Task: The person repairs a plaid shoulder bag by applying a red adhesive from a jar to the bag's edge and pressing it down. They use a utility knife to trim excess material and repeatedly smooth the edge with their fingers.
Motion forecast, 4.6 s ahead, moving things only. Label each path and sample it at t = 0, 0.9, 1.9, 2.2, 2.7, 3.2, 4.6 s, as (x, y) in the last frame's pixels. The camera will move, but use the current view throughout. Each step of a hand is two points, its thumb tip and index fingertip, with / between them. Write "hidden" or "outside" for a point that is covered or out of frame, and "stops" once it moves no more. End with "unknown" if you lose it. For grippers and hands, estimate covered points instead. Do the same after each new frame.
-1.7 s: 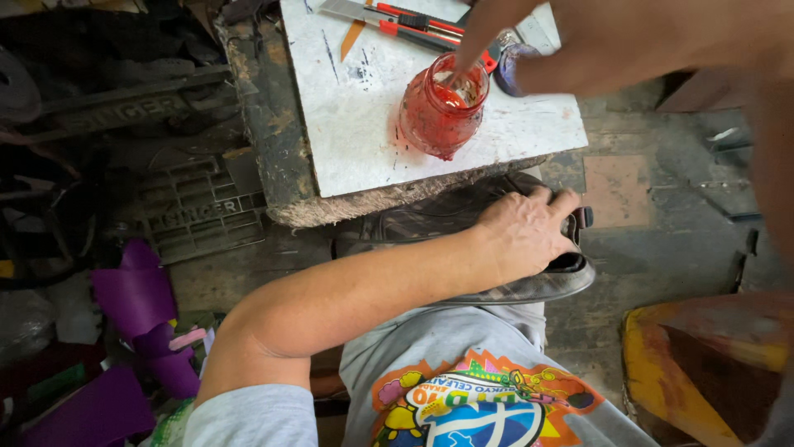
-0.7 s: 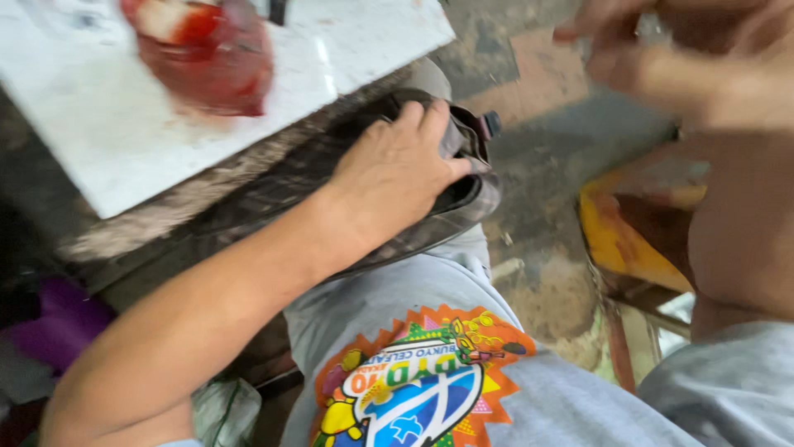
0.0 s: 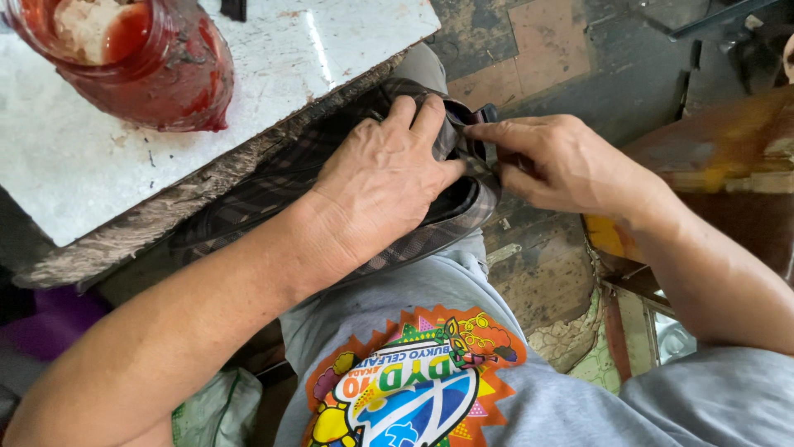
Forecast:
left hand: (425, 170)/(440, 178) (421, 178)/(442, 180) (454, 168)/(471, 166) (445, 163)/(470, 168) (436, 156)/(462, 166) (431, 170)/(469, 170) (422, 162)/(468, 165)
right hand: (511, 166)/(465, 131) (508, 178)/(465, 149) (287, 30)/outside (241, 36)/(180, 22) outside unknown

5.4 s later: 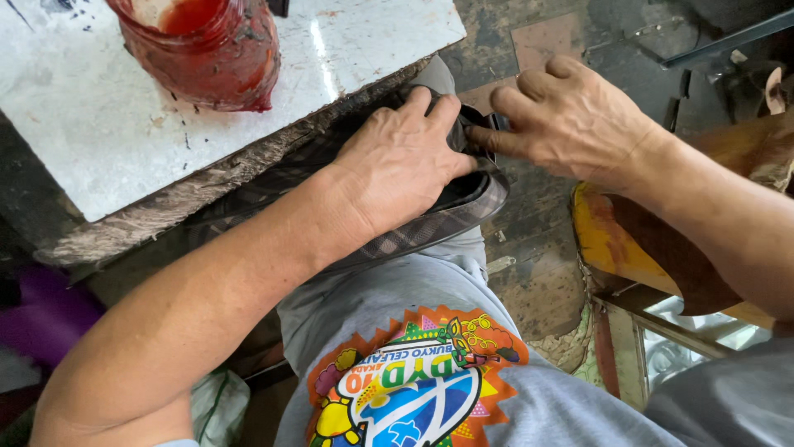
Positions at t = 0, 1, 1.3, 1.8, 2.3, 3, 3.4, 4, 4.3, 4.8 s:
brown plaid shoulder bag: (337, 168) (337, 168) (348, 168) (356, 166) (363, 166) (368, 172) (372, 177) (383, 195) (387, 179) (412, 209)
left hand: (445, 161)/(460, 174) (442, 171)/(453, 181) (444, 174)/(452, 183) (452, 174)/(456, 177) (452, 177)/(456, 176) (457, 188)/(464, 187) (461, 192)/(464, 193) (482, 209)/(487, 204) (481, 183)/(488, 182) (457, 131)/(458, 131)
right hand: (513, 131)/(474, 124) (506, 157)/(482, 140) (508, 161)/(493, 158) (524, 204)/(476, 154) (523, 232)/(472, 158) (525, 233)/(481, 173) (528, 231)/(487, 173) (544, 238)/(521, 174) (540, 239)/(551, 164) (486, 225)/(544, 176)

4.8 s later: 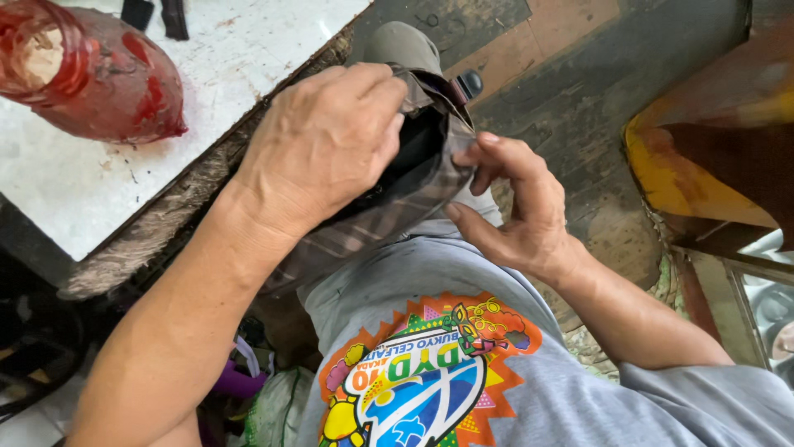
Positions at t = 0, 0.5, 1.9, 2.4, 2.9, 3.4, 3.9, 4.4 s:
brown plaid shoulder bag: (360, 205) (350, 197) (258, 214) (275, 206) (297, 195) (345, 191) (345, 177) (345, 178)
left hand: (391, 115)/(385, 116) (384, 100)/(397, 87) (323, 136)/(333, 112) (361, 150)/(366, 132) (440, 203)/(420, 194) (469, 199)/(472, 187) (479, 151)/(469, 177) (459, 168)/(459, 185)
right hand: (449, 204)/(488, 140) (463, 211)/(510, 146) (166, 30)/(115, 32) (131, 48)/(49, 32) unknown

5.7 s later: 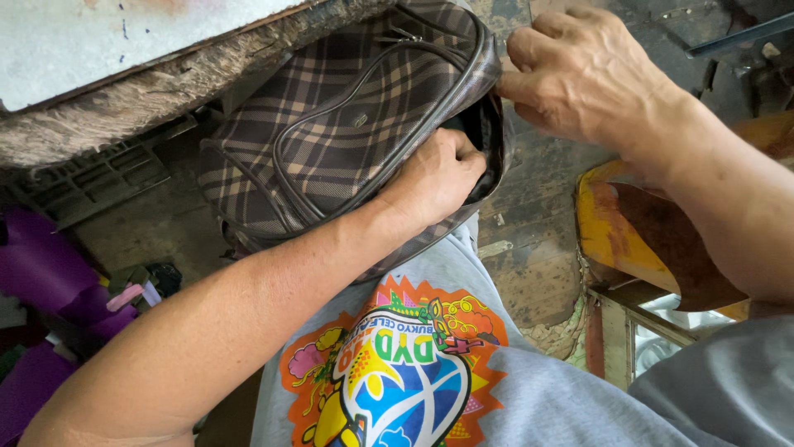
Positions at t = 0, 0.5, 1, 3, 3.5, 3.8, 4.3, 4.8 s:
brown plaid shoulder bag: (360, 130) (359, 129) (359, 132) (380, 125) (378, 123) (352, 120) (364, 123) (355, 127)
left hand: (478, 158)/(479, 173) (475, 155)/(477, 169) (477, 158)/(477, 170) (489, 132)/(481, 141) (486, 128)/(480, 135) (469, 121)/(469, 131) (476, 127)/(476, 135) (477, 132)/(476, 150)
right hand: (516, 80)/(525, 77) (536, 75)/(514, 72) (515, 85)/(511, 78) outside unknown

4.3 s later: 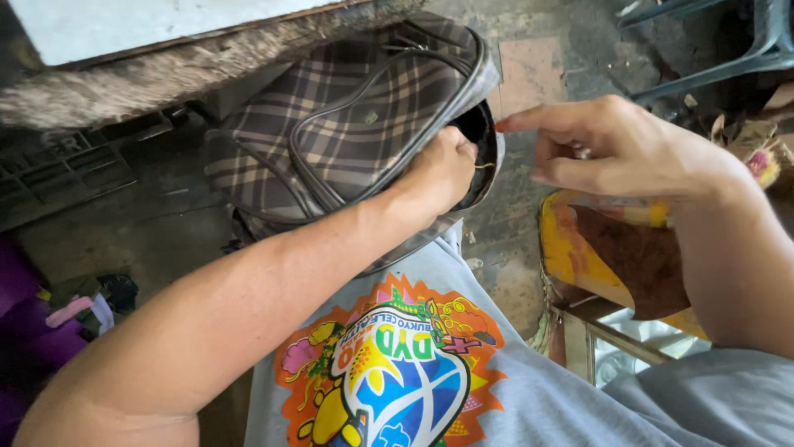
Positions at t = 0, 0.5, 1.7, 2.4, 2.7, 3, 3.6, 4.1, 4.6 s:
brown plaid shoulder bag: (366, 134) (361, 137) (359, 134) (363, 132) (371, 133) (380, 134) (419, 131) (430, 128) (431, 168)
left hand: (473, 144)/(471, 152) (477, 148)/(474, 164) (471, 145)/(472, 163) (478, 139)/(474, 163) (477, 142)/(482, 161) (495, 154)/(485, 173) (519, 208)/(510, 172) (518, 208)/(509, 187) (517, 269)/(493, 256)
right hand: (545, 173)/(495, 133) (538, 173)/(494, 159) (517, 192)/(491, 175) (505, 237)/(484, 203) (542, 143)/(542, 102) (517, 133)/(530, 65) (537, 151)/(548, 100) (522, 193)/(548, 138) (521, 237)/(552, 178)

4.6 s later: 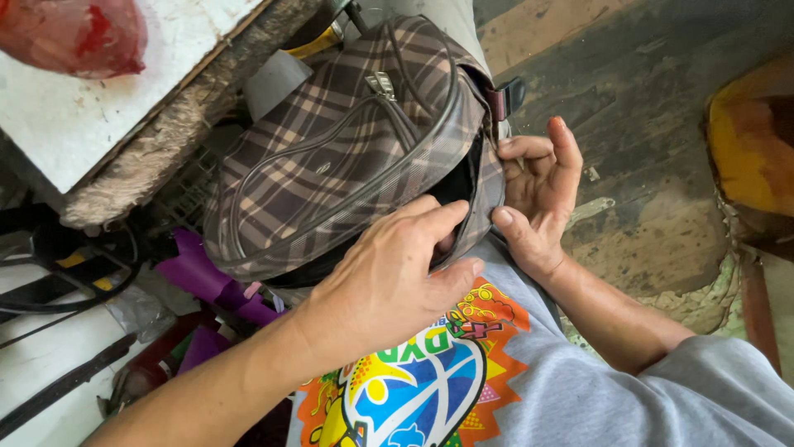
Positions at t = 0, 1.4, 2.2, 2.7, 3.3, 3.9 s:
brown plaid shoulder bag: (360, 168) (378, 143) (337, 163) (331, 157) (357, 126) (356, 99)
left hand: (477, 267)/(449, 253) (510, 219)/(481, 130) (433, 262)/(445, 210) (381, 288)/(394, 262) (454, 169)/(471, 129) (468, 95)/(469, 104)
right hand: (505, 216)/(560, 122) (508, 212)/(566, 115) (489, 199)/(554, 95) (486, 191)/(551, 89) (499, 5)/outside (516, 35)/outside

